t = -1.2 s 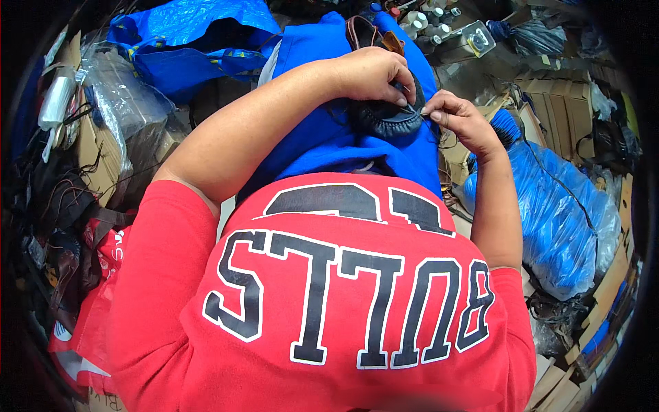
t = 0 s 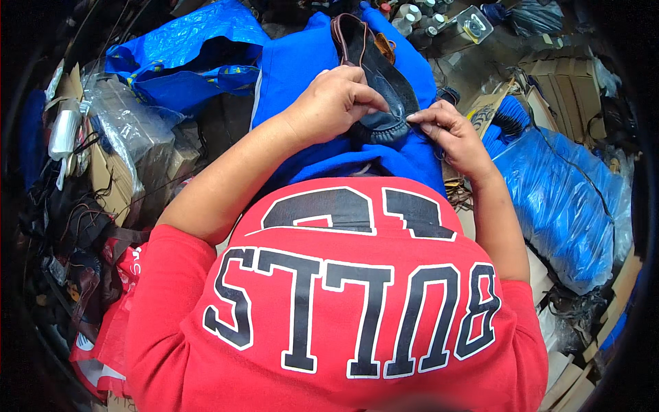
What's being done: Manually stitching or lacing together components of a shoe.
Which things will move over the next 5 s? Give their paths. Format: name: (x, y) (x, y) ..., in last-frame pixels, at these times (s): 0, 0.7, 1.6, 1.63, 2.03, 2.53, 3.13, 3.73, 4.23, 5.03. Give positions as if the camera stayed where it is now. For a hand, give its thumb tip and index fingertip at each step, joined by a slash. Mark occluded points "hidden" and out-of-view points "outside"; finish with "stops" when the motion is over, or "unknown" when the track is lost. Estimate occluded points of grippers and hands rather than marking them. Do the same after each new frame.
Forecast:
sewing needle with dark thread: (405, 121) (404, 120) (403, 116) (403, 116) (403, 119) (403, 118) (402, 115) (398, 123) (398, 118) (375, 114)
sewing needle with dark thread: hidden hidden hidden hidden hidden hidden (385, 110) (381, 124) (388, 116) (408, 119)
left hand: (367, 109)/(383, 106) (368, 113)/(381, 110) (374, 108)/(383, 103) (375, 107)/(384, 103) (363, 111)/(374, 107) (366, 112)/(379, 109) (373, 108)/(386, 104) (366, 126)/(373, 118) (366, 111)/(376, 110) (364, 116)/(365, 111)
right hand: (423, 130)/(410, 121) (422, 130)/(411, 120) (415, 128)/(407, 117) (415, 127)/(406, 116) (418, 131)/(407, 119) (419, 128)/(409, 120) (417, 126)/(406, 116) (412, 138)/(405, 126) (413, 133)/(405, 120) (417, 128)/(420, 127)

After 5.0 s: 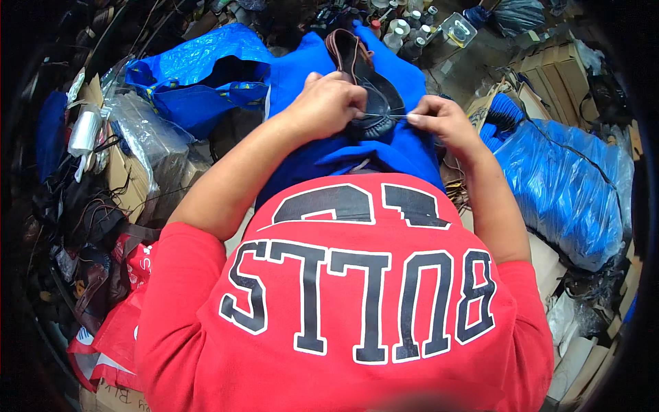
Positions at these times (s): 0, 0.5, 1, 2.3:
sewing needle with dark thread: (369, 114) hidden hidden (249, 84)
sewing needle with dark thread: (399, 116) (422, 118) hidden (424, 135)
left hand: (359, 116)/(360, 112) (373, 118)/(373, 112) (368, 119)/(368, 115) (229, 85)/(225, 80)
right hand: (408, 123)/(411, 123) (439, 127)/(440, 127) (410, 120)/(409, 118) (448, 131)/(441, 131)

